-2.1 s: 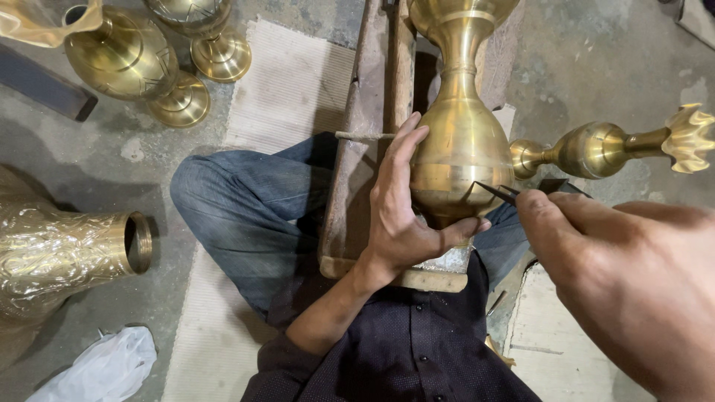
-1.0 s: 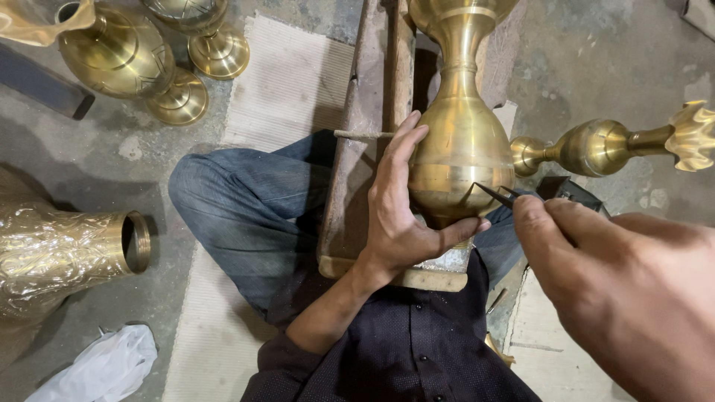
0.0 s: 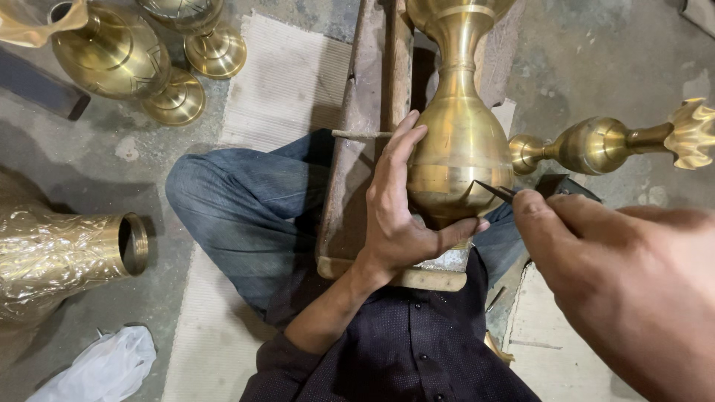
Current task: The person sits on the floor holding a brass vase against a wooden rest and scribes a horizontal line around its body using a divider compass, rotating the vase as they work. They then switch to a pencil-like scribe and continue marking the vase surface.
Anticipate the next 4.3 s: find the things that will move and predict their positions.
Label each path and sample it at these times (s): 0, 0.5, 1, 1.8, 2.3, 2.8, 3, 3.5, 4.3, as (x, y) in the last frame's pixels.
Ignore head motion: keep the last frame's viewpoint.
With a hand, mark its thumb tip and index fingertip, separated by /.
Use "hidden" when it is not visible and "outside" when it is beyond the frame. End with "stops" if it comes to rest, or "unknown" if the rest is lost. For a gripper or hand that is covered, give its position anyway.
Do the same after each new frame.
plain brass vase: (457, 116) (458, 116) (458, 114) (462, 103) (464, 99) stops
black metal divider compass: (506, 194) (508, 194) (534, 190) (567, 190) (552, 127) (552, 131) (552, 131) (515, 136) (473, 153)
left hand: (488, 229)/(420, 130) (487, 226)/(418, 130) (486, 228)/(409, 127) (490, 231)/(449, 187) (493, 220)/(491, 153) (495, 221)/(488, 147) (497, 220)/(486, 147) (501, 216)/(460, 155) (486, 215)/(452, 137)
right hand: (555, 242)/(530, 193) (563, 239)/(527, 192) (559, 199)/(540, 176) (580, 209)/(570, 175) (557, 151)/(537, 116) (544, 156)/(527, 129) (541, 160)/(524, 133) (524, 157)/(498, 133) (509, 115)/(555, 140)

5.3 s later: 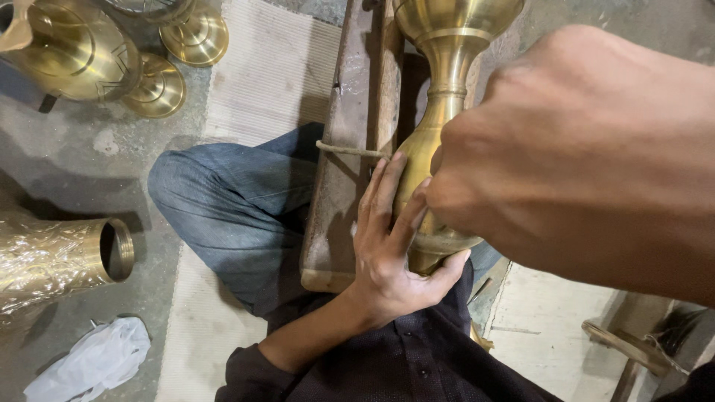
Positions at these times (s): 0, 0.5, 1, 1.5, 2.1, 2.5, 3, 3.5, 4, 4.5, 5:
plain brass vase: (440, 128) (439, 129) (443, 130) (442, 129) (446, 137) (449, 151) stops
black metal divider compass: hidden hidden (455, 201) (485, 201) (570, 227) (541, 269) (525, 283) (518, 283) (517, 285) (532, 280) (544, 272)
left hand: (462, 248)/(427, 179) (460, 249)/(428, 180) (467, 244)/(418, 178) (467, 246)/(405, 179) (467, 245)/(412, 178) (467, 233)/(432, 164) (455, 228)/(433, 166) (456, 230)/(434, 171) (457, 231)/(433, 171) (463, 227)/(432, 172) (472, 221)/(436, 165)
right hand: (488, 193)/(547, 189) (486, 200)/(553, 201) (509, 171)/(551, 198) (503, 222)/(476, 196) (601, 230)/(615, 202) (542, 263)/(556, 246) (504, 283)/(528, 262) (499, 282)/(524, 262) (501, 282)/(524, 264) (512, 276)/(542, 258) (528, 274)/(552, 246)

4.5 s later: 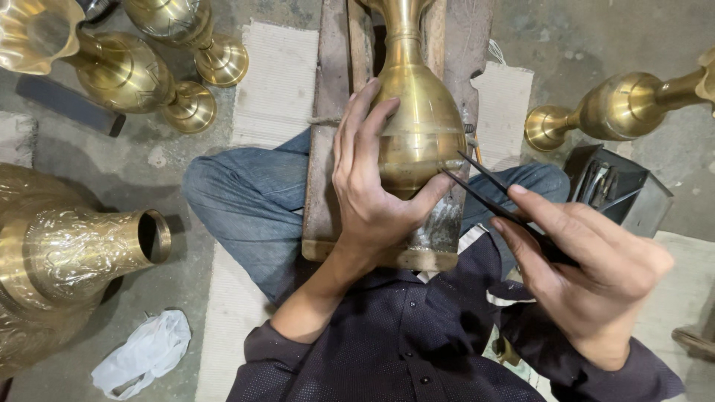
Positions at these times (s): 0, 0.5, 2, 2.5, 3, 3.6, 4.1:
black metal divider compass: (518, 212) (524, 193) (523, 182) (517, 175) (454, 154) (453, 158) (498, 165)
left hand: (446, 174)/(391, 106) (454, 166)/(395, 99) (460, 163)/(399, 98) (459, 166)/(400, 96) (463, 182)/(362, 101) (458, 181)/(364, 92) (453, 182)/(363, 90)
right hand: (499, 213)/(523, 181) (509, 203)/(524, 158) (520, 205)/(520, 155) (518, 200)/(513, 147) (537, 194)/(490, 137) (520, 200)/(486, 146) (509, 203)/(502, 166)

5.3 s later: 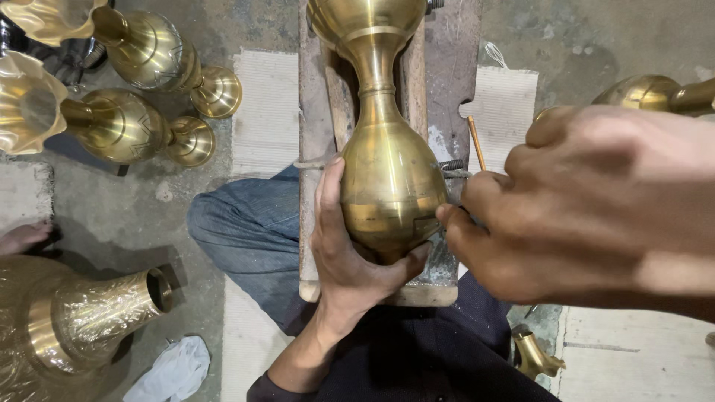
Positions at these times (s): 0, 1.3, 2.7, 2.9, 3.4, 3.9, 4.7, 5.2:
plain brass vase: (382, 136) (383, 136) (387, 151) (386, 150) (386, 151) (386, 148) stops
black metal divider compass: (460, 212) (566, 223) (496, 277) (494, 279) (494, 279) (488, 273) (486, 254) (507, 252)
left hand: (425, 247)/(336, 158) (409, 233)/(329, 155) (435, 235)/(361, 163) (436, 237)/(362, 163) (440, 238)/(363, 164) (440, 239)/(361, 164) (439, 239)/(371, 171) (443, 240)/(365, 166)
right hand: (516, 205)/(471, 191) (558, 240)/(564, 194) (484, 282)/(506, 255) (484, 282)/(504, 256) (484, 284)/(504, 258) (485, 288)/(496, 257) (491, 293)/(488, 239) (505, 278)/(510, 226)

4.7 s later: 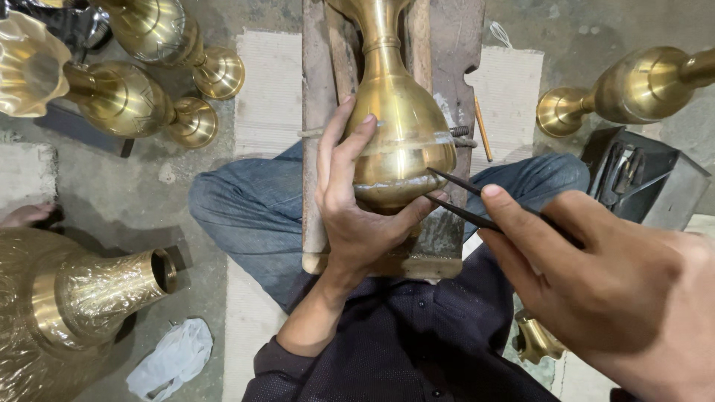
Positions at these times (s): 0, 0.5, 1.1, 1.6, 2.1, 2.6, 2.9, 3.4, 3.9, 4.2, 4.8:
black metal divider compass: (492, 210) (513, 204) (515, 189) (515, 185) (516, 178) (464, 171) (454, 170) (463, 167) (457, 170) (456, 173) (499, 180)
left hand: (444, 199)/(376, 125) (448, 197)/(370, 119) (444, 178)/(390, 106) (444, 172)/(391, 107) (459, 185)/(389, 105) (456, 199)/(342, 105) (442, 202)/(329, 115) (442, 200)/(345, 110) (443, 200)/(350, 113) (441, 198)/(347, 112) (437, 198)/(345, 108)
right hand: (497, 249)/(494, 194) (512, 232)/(517, 176) (523, 226)/(519, 165) (513, 220)/(518, 163) (510, 204)/(519, 146) (543, 210)/(496, 162) (552, 217)/(486, 163) (554, 227)/(497, 169) (538, 230)/(486, 168) (513, 219)/(477, 171) (508, 214)/(510, 184)

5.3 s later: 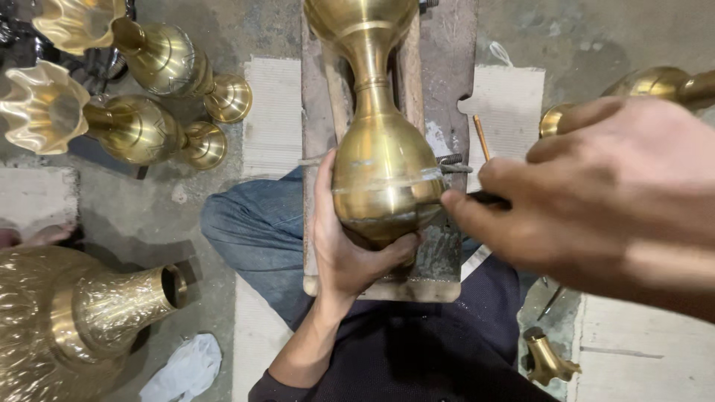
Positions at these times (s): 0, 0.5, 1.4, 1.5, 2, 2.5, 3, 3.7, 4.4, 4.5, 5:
plain brass vase: (380, 128) (375, 133) (378, 133) (378, 132) (376, 128) (378, 129) (378, 133) (379, 127) (380, 141) stops
black metal divider compass: (484, 198) (472, 204) (473, 209) (475, 201) (563, 208) (553, 218) (537, 226) (516, 222) (500, 260) (500, 262) (494, 265)
left hand: (419, 237)/(331, 148) (414, 243)/(332, 154) (416, 236)/(335, 150) (418, 237)/(331, 153) (422, 224)/(338, 148) (423, 221)/(333, 147) (415, 234)/(326, 167) (431, 235)/(438, 215) (430, 226)/(358, 188) stops
right hand: (520, 206)/(443, 193) (504, 211)/(447, 201) (497, 194)/(440, 191) (515, 199)/(449, 194) (537, 223)/(547, 178) (561, 217)/(536, 196) (529, 240)/(542, 194) (509, 246)/(519, 198) (483, 269)/(508, 241) (481, 268)/(506, 243) (473, 273)/(498, 246)

